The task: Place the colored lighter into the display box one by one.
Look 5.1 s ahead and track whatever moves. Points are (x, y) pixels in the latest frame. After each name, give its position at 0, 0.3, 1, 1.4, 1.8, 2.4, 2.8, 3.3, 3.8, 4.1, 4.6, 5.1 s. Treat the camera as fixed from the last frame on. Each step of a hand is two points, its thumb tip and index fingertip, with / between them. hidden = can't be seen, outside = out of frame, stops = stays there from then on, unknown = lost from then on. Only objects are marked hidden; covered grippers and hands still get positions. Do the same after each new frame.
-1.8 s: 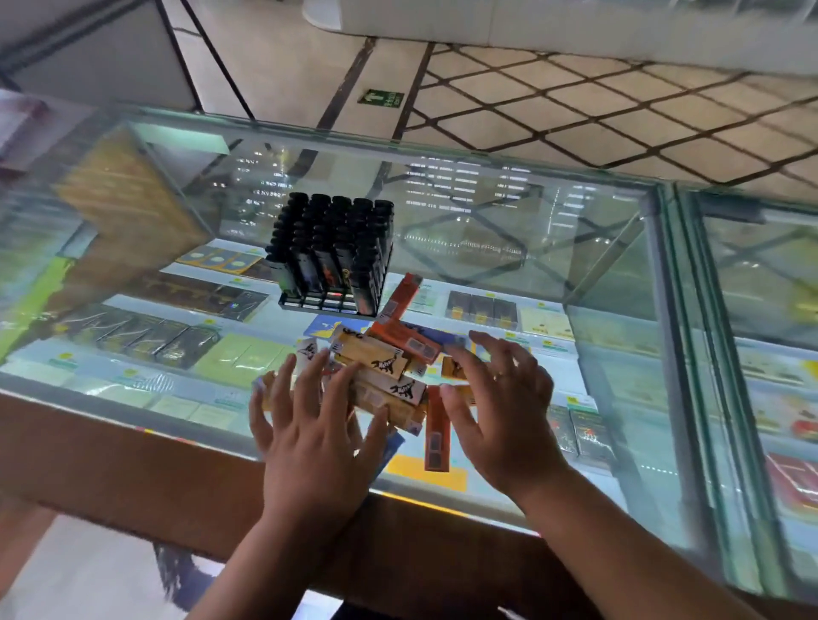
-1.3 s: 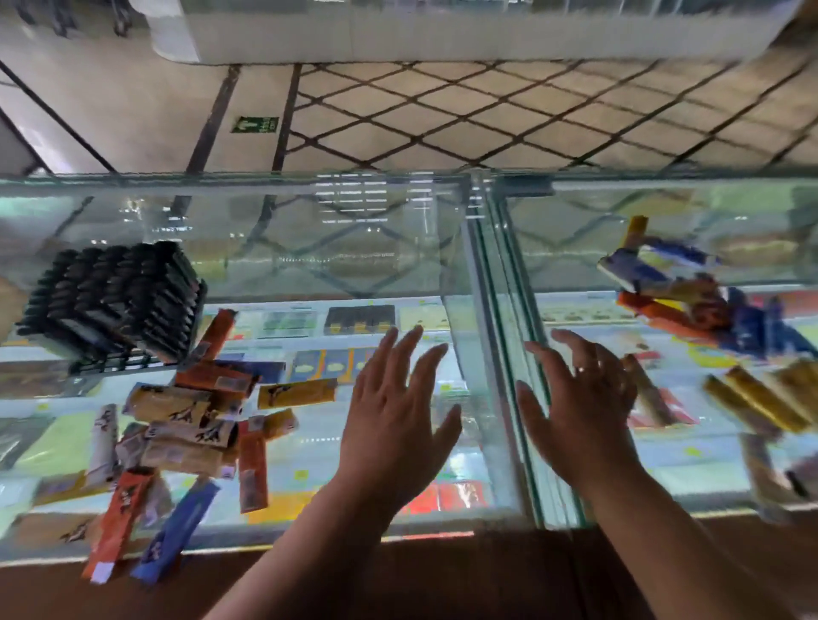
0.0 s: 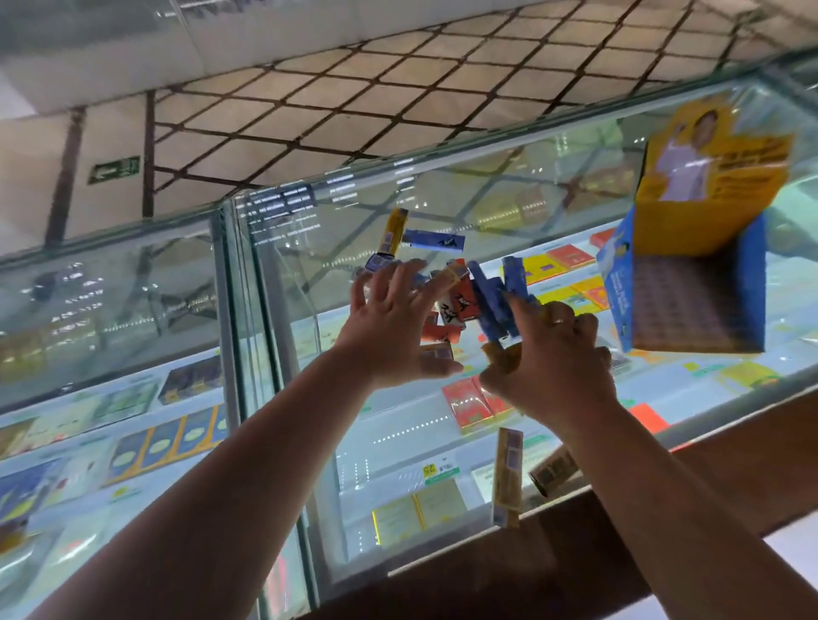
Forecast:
bunch of blue and yellow lighters: (505, 352) (523, 318) (533, 339) (532, 339) (535, 338) (524, 341) (495, 339) (136, 493) outside outside hidden hidden
bunch of blue and tan lighters: hidden hidden (400, 280) (403, 278) (419, 264) (429, 274) (357, 290) outside outside outside outside hidden
left hand: (461, 366)/(455, 264) (464, 355)/(455, 251) (436, 329)/(398, 263) (403, 303)/(382, 271) (463, 280)/(406, 247) (433, 300)/(411, 259) (384, 318)/(368, 286) (63, 554)/(3, 528) outside outside outside (382, 368)/(347, 316)
right hand: (489, 362)/(514, 295) (506, 349)/(511, 285) (515, 345)/(505, 288) (516, 344)/(505, 288) (519, 346)/(509, 287) (507, 346)/(498, 289) (479, 346)/(463, 286) (139, 507)/(70, 454) outside outside (26, 501)/(42, 440) (453, 447)/(472, 389)

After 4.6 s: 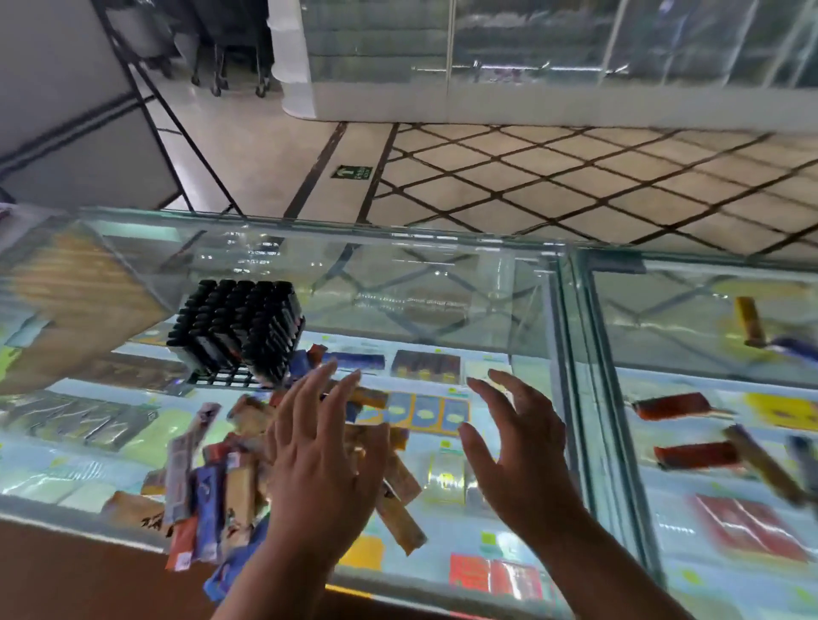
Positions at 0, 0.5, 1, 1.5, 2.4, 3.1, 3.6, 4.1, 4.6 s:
yellow lighter: (750, 321) (750, 321) (750, 321) (750, 321) (734, 316) (763, 423) (619, 415) (512, 369) (512, 369)
red-orange lighter: (671, 407) (671, 407) (671, 407) (671, 407) (671, 407) (790, 437) (641, 423) (524, 388) (524, 388)
blue lighter: (795, 348) (795, 348) (795, 348) (808, 348) (800, 408) outside (684, 442) (488, 422) (500, 473)
bunch of assorted colored lighters: hidden (707, 466) (707, 466) (715, 503) (686, 483) (731, 507) (599, 494) (434, 485) (356, 464)
left hand: (379, 424)/(353, 375) (766, 457)/(697, 387) outside/(814, 439) outside (752, 340)/(745, 310) outside/(811, 427) (645, 512)/(628, 459) (456, 532)/(434, 479) (370, 518)/(310, 453)
right hand: (463, 424)/(470, 383) outside outside outside (797, 458)/(788, 416) outside (669, 478)/(661, 438) (473, 467)/(473, 423) (380, 440)/(384, 414)

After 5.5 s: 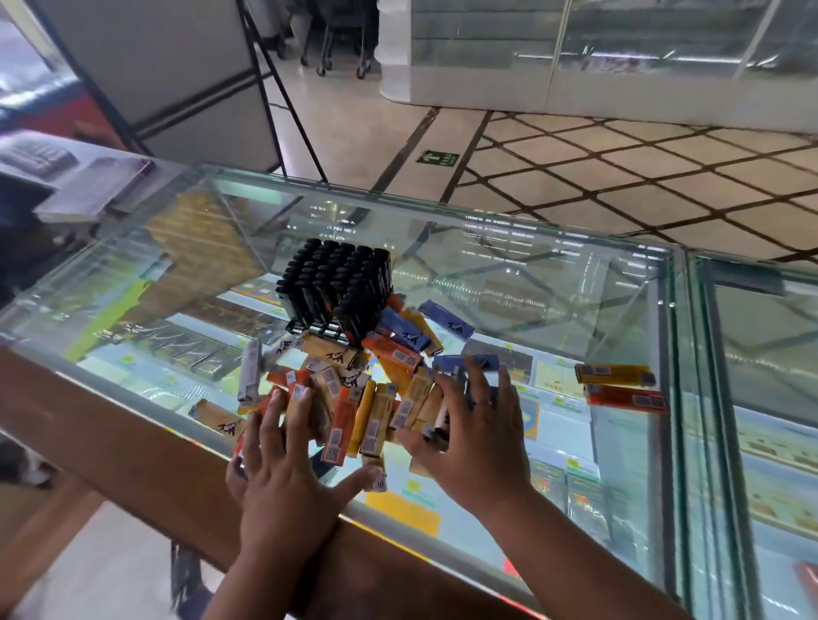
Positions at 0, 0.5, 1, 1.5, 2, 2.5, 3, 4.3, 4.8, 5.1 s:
yellow and blue cardboard display box: outside outside outside outside outside outside outside (620, 401) stops
yellow lighter: (615, 375) (591, 379) (491, 374) (505, 353) stops
red-orange lighter: (626, 399) (585, 400) (537, 407) (489, 415) stops
bunch of assorted colored lighters: (396, 415) (423, 413) (397, 421) hidden hidden hidden hidden hidden hidden hidden
left hand: (375, 473)/(306, 390) (354, 490)/(285, 405) (356, 504)/(306, 407) (448, 443)/(438, 379) outside outside outside (573, 466)/(559, 382) (501, 416)/(482, 371) (502, 373)/(477, 329)
right hand: (401, 426)/(436, 380) (551, 399)/(576, 382) (414, 442)/(463, 398) (520, 439)/(539, 406) outside outside outside (598, 510)/(642, 461) (602, 503)/(632, 450) (578, 496)/(607, 443)

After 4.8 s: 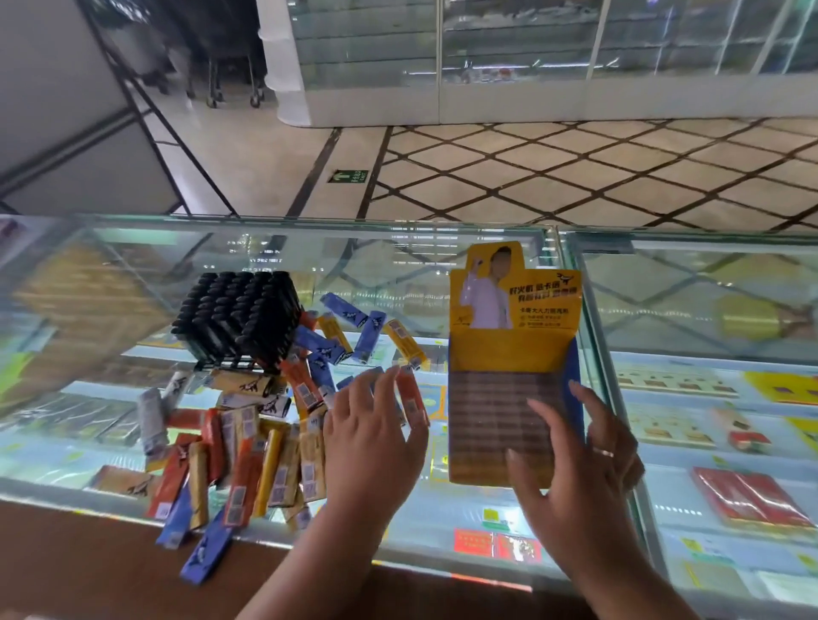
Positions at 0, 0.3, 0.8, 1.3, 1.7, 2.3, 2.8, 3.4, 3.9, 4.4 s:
yellow lighter: (405, 343) (405, 343) (405, 343) (405, 343) (405, 343) (411, 338) (415, 335) (432, 343) (447, 413) (477, 371)
blue lighter: hidden hidden hidden (395, 330) (400, 325) (424, 329) (409, 328) (408, 321) (413, 339) (407, 327)
left hand: (416, 405)/(394, 367) (414, 365)/(386, 329) (395, 310)/(365, 300) (397, 351)/(381, 306) (396, 340)/(387, 324) (432, 351)/(419, 336) (422, 353)/(416, 329) (434, 335)/(429, 337) (452, 343)/(465, 346) (448, 332)/(451, 333)
right hand: (513, 459)/(528, 406) (492, 459)/(508, 406) (487, 452)/(502, 399) (487, 448)/(502, 395) (489, 447)/(504, 394) (496, 447)/(506, 397) (508, 441)/(517, 390) (494, 481)/(491, 438) (453, 443)/(462, 435) (470, 358)/(466, 364)

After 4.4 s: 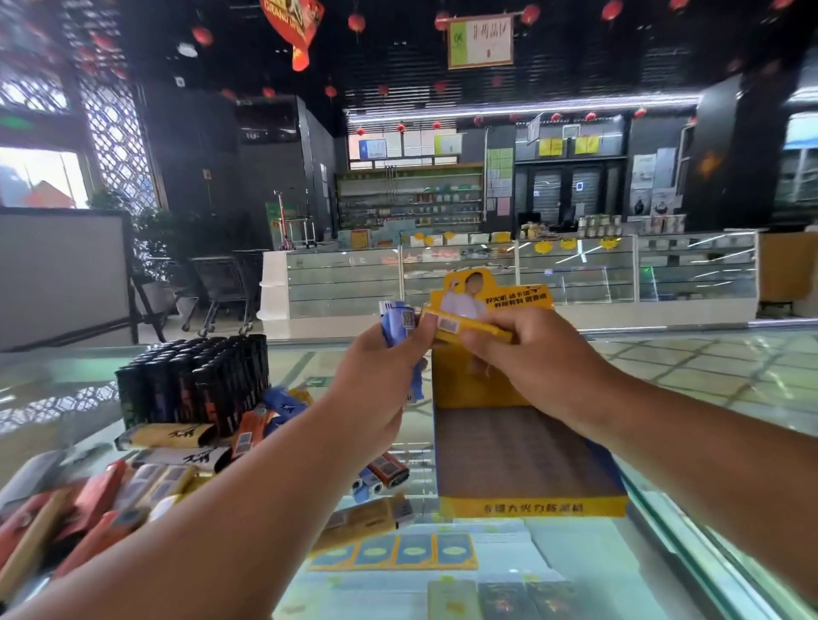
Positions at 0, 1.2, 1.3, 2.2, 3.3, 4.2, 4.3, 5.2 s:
yellow lighter: (468, 327) (445, 374) (446, 377) (447, 383) (455, 400) stops
blue lighter: (404, 323) (412, 360) (413, 361) (412, 359) (439, 336) (491, 351) (491, 365) (480, 387)
blue lighter: (390, 322) (405, 352) (406, 352) (403, 348) (377, 309) (428, 351) (428, 354) (430, 365)
left hand: (432, 318)/(435, 331) (439, 364)/(428, 382) (441, 363)/(429, 382) (438, 359)/(431, 380) (406, 290)/(421, 315) (458, 369)/(447, 362) (456, 372)/(444, 368) (451, 384)/(439, 385)
right hand: (458, 326)/(455, 341) (439, 345)/(439, 347) (441, 344)/(448, 352) (452, 364)/(431, 334) (452, 331)/(460, 347) (493, 313)/(500, 299) (486, 328)/(492, 313) (490, 363)/(458, 337)

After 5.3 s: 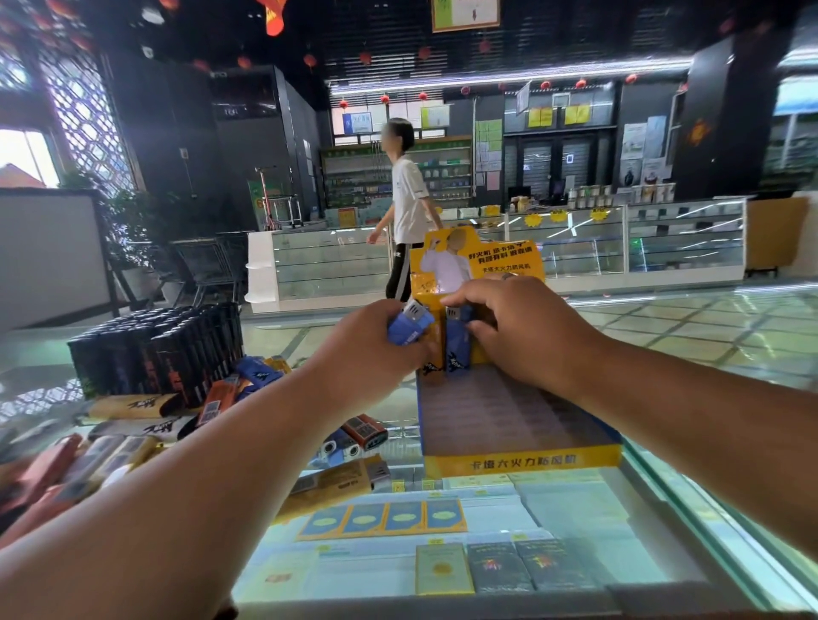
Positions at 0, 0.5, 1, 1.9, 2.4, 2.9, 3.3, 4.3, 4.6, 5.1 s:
blue lighter: (409, 323) (413, 323) (426, 315) (463, 319) (476, 312) (467, 335) (459, 341) (450, 334) stops
left hand: (432, 341)/(418, 346) (436, 341)/(417, 343) (439, 344)/(409, 354) (448, 353)/(434, 338) (447, 352)/(434, 338) (438, 357)/(434, 341) (435, 357)/(434, 341) (364, 323)/(371, 313) (243, 416)/(253, 379) outside
right hand: (470, 321)/(438, 294) (436, 305)/(429, 305) (443, 280)/(439, 283) (465, 278)/(453, 265) (465, 304)/(448, 268) (466, 322)/(448, 288) (465, 321)/(442, 292) (420, 337)/(429, 294) (283, 455)/(310, 372) outside/(26, 466)

